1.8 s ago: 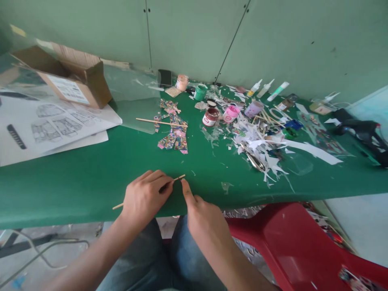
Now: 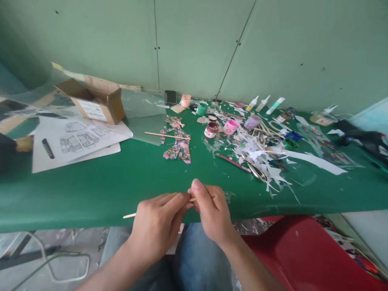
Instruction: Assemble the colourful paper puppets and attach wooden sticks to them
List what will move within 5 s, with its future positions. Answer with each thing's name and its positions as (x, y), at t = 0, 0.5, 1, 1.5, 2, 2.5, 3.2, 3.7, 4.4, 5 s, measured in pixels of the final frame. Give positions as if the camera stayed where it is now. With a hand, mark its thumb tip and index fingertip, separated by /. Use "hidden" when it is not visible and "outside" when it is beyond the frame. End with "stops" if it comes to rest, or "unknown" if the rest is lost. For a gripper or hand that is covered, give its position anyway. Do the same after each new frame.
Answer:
thin wooden stick: (161, 208) (183, 200) (175, 225) (194, 204) (193, 191) (155, 192) (156, 197) (156, 197) (155, 197) (180, 211)
dark pink craft knife: (234, 163) (234, 163) (234, 163) (234, 163) (234, 163) (228, 159) (189, 203) (193, 195) (188, 192) (210, 209)
left hand: (187, 202)/(187, 212) (184, 202)/(186, 212) (192, 193)/(198, 198) (204, 206)/(208, 201) (197, 187)/(207, 190) (175, 188)/(177, 191) (179, 188)/(179, 189) (178, 187)/(179, 189) (179, 188)/(180, 189) (180, 214)/(188, 217)
right hand: (193, 180)/(200, 208) (218, 180)/(226, 214) (246, 205)/(261, 229) (240, 207)/(252, 231) (237, 192)/(234, 191) (233, 166)/(230, 164) (191, 206)/(191, 205) (195, 201)/(188, 190) (193, 205)/(187, 190) (207, 214)/(197, 205)

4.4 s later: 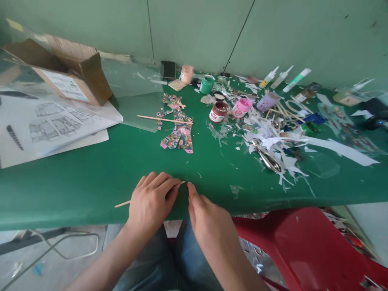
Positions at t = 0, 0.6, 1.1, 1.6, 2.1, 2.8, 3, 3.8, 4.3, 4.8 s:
thin wooden stick: (150, 195) (178, 234) (171, 250) (170, 245) (169, 245) hidden hidden (154, 117) (155, 110) (147, 122)
dark pink craft knife: (189, 189) (225, 240) (187, 263) (186, 254) (183, 244) (218, 176) (211, 158) (219, 159) stops
left hand: (178, 184)/(179, 184) (179, 241)/(190, 241) outside/(173, 265) (186, 285)/(170, 258) (183, 272)/(172, 255) (179, 242)/(152, 252) (173, 167)/(146, 198) (179, 114)/(179, 120) (184, 113)/(184, 119) (176, 119)/(177, 124)
right hand: (194, 202)/(187, 184) (216, 233)/(202, 220) (195, 257)/(180, 235) (192, 256)/(177, 230) (189, 248)/(173, 232) (215, 177)/(212, 175) (211, 159)/(210, 159) (284, 108)/(274, 103) (269, 91)/(261, 92) (184, 79)/(178, 81)

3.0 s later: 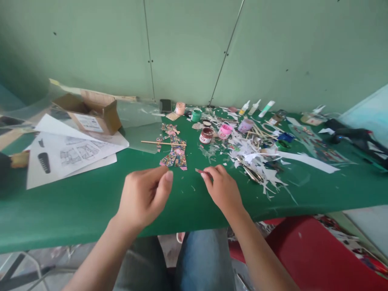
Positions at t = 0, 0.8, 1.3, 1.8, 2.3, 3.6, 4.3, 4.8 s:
thin wooden stick: hidden (158, 142) (159, 137) (152, 147) (152, 150) stops
left hand: (172, 174)/(155, 195) (176, 140)/(177, 144) (180, 139)/(181, 143) (175, 143)/(175, 147) (173, 144)/(174, 149) stops
right hand: (204, 173)/(204, 174) (258, 131)/(251, 127) (244, 119)/(239, 120) (180, 113)/(175, 115) (202, 127)/(201, 129) (196, 126)/(195, 128) (194, 127)/(192, 128) (195, 125)/(195, 126)

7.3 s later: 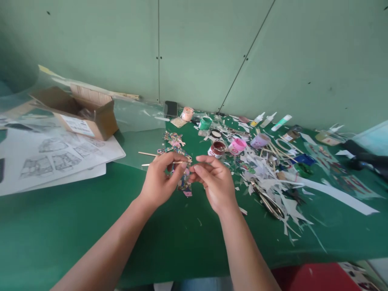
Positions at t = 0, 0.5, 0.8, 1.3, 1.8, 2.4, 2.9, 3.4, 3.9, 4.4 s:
thin wooden stick: (165, 164) (180, 168) (180, 169) (179, 170) (170, 167) (171, 166) (173, 167) (173, 169) (158, 162) (155, 164)
left hand: (184, 163)/(186, 164) (196, 171)/(195, 171) (198, 173)/(194, 176) (193, 170)/(193, 174) (194, 173)/(193, 175) (194, 173)/(193, 173) (193, 169)/(191, 170) (192, 171)/(193, 169) (177, 158)/(179, 159) (176, 161)/(178, 165)
right hand: (195, 167)/(197, 160) (197, 168)/(202, 160) (197, 169)/(200, 166) (195, 169)/(192, 174) (197, 170)/(197, 178) (196, 172)/(195, 178) (192, 172)/(196, 176) (195, 167)/(192, 173) (188, 172)/(186, 178) (181, 184)/(178, 186)

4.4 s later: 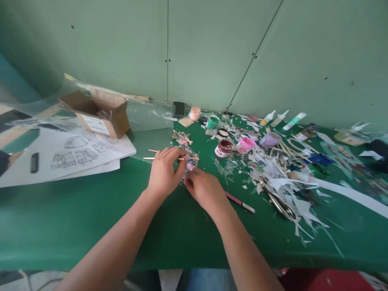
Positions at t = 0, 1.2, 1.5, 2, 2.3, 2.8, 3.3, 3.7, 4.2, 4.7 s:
thin wooden stick: (164, 158) (168, 159) (167, 159) (168, 159) (169, 159) (181, 164) (180, 164) (179, 163) (185, 163) (186, 163)
left hand: (184, 156)/(186, 160) (187, 159)/(189, 163) (186, 158)/(188, 162) (186, 158)/(188, 162) (188, 159)/(189, 163) (200, 170)/(198, 169) (201, 168)/(197, 169) (200, 168)/(197, 167) (200, 167)/(202, 173) (202, 168)/(204, 173)
right hand: (188, 179)/(185, 181) (192, 180)/(191, 185) (195, 175)/(193, 178) (191, 181)/(189, 183) (197, 171)/(201, 172) (202, 165)/(207, 164) (201, 166)/(199, 172) (201, 166)/(202, 171) (211, 166)/(210, 172) (210, 168)/(209, 172)

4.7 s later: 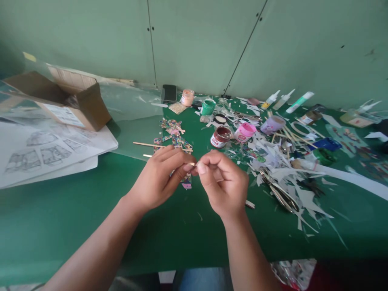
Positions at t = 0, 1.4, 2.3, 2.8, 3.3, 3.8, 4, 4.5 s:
thin wooden stick: (170, 160) (170, 161) (171, 161) (170, 161) (162, 161) (147, 181) (143, 202) (138, 208)
left hand: (190, 166)/(192, 171) (191, 166)/(194, 172) (190, 167)/(193, 173) (191, 166)/(194, 171) (186, 162)/(190, 163) (179, 183)/(185, 181) (173, 199)/(182, 189) (171, 206)/(177, 199)
right hand: (200, 165)/(198, 171) (199, 164)/(199, 171) (199, 165)/(200, 172) (199, 164)/(200, 172) (196, 161)/(195, 165) (195, 183)/(193, 187) (190, 200)/(188, 205) (182, 206)/(184, 212)

